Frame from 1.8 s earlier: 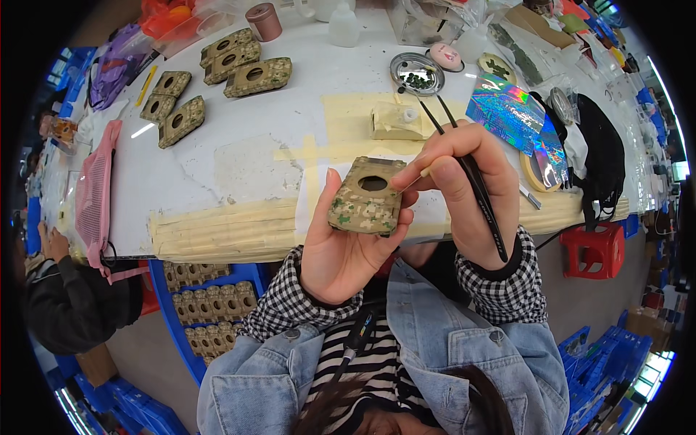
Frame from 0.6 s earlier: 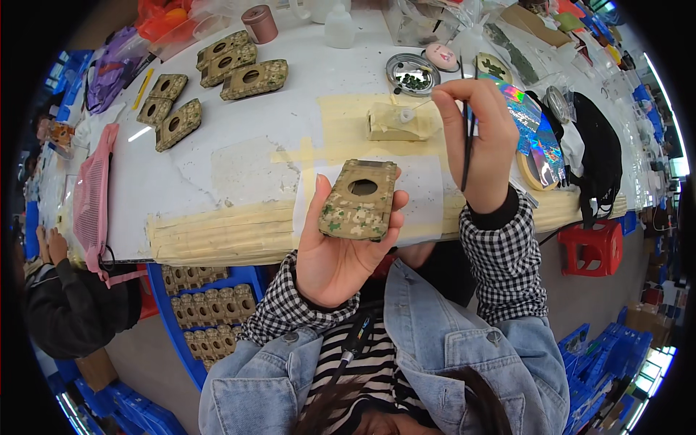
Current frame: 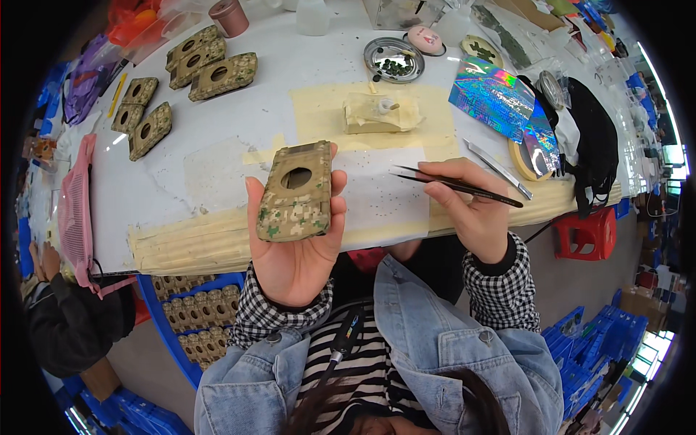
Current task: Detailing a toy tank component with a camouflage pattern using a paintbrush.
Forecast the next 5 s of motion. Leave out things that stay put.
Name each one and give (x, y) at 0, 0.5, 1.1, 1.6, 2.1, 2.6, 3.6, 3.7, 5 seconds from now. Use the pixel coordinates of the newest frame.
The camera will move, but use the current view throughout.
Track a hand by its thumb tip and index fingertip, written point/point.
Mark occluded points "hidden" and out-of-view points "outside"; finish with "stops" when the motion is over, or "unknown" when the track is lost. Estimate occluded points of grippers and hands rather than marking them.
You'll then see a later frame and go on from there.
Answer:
camouflage toy tank hull: (296, 191) (293, 190) (295, 189) (296, 190) (322, 221) (321, 243) (327, 240) (326, 243) (329, 250)
black tweezers: (457, 186) (437, 157) (433, 155) (439, 153) (464, 157) (463, 145) (474, 175) (474, 176) hidden
left hand: (247, 180)/(326, 148) (242, 179)/(321, 147) (244, 177)/(322, 146) (245, 178)/(321, 148) (249, 190)/(343, 159) (236, 215)/(350, 187) (248, 227)/(354, 177) (241, 237)/(355, 176) (257, 258)/(358, 178)
right hand: (427, 185)/(428, 162) (406, 156)/(398, 156) (402, 154)/(396, 154) (407, 154)/(401, 153) (442, 156)/(421, 152) (452, 137)/(421, 149) (462, 165)/(429, 154) (465, 168)/(428, 156) unknown

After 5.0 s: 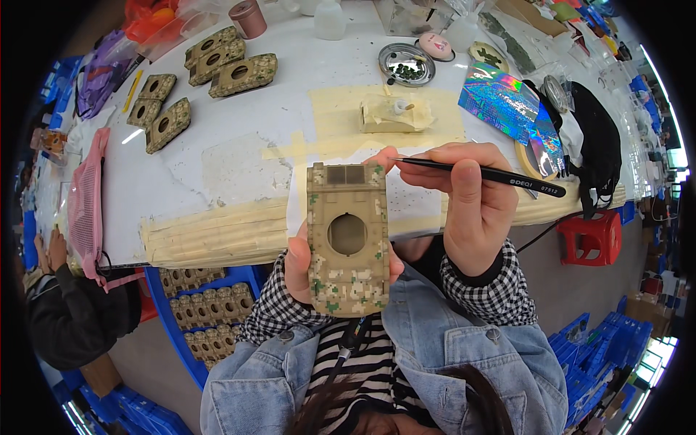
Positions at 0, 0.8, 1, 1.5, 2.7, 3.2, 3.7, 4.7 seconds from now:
camouflage toy tank hull: (348, 239) (350, 210) (353, 210) (353, 208) (354, 207) (354, 207) (354, 206) (355, 200)
black tweezers: hidden (483, 199) (482, 194) (479, 194) (478, 193) (477, 195) (470, 217) (455, 261)
left hand: (282, 241)/(374, 174) (291, 186)/(368, 170) (297, 184)/(370, 171) (301, 181)/(372, 169) (303, 181)/(372, 171) (304, 181)/(373, 170) (305, 182)/(371, 170) (309, 177)/(371, 165)

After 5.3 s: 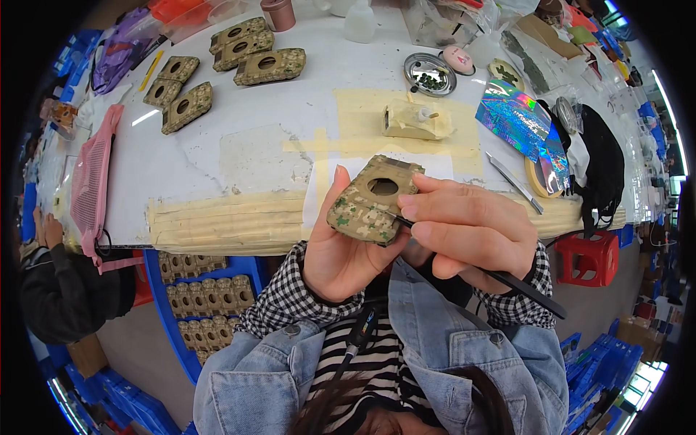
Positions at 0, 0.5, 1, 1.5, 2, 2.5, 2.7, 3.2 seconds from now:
camouflage toy tank hull: (375, 200) (375, 203) (376, 204) (376, 204) (376, 204) (376, 203) (376, 204) (279, 195)
black tweezers: (476, 261) (492, 244) (490, 242) (490, 241) (490, 243) (489, 243) (493, 242) (537, 206)
left hand: (330, 173)/(394, 166) (330, 174)/(397, 169) (331, 175)/(396, 170) (330, 175)/(398, 170) (330, 175)/(399, 169) (330, 175)/(399, 169) (331, 175)/(399, 170) (215, 213)/(267, 143)
right hand: (432, 285)/(422, 229) (433, 265)/(430, 224) (431, 263)/(427, 222) (432, 259)/(429, 223) (431, 259)/(427, 223) (430, 258)/(427, 222) (432, 262)/(429, 221) (546, 236)/(511, 174)

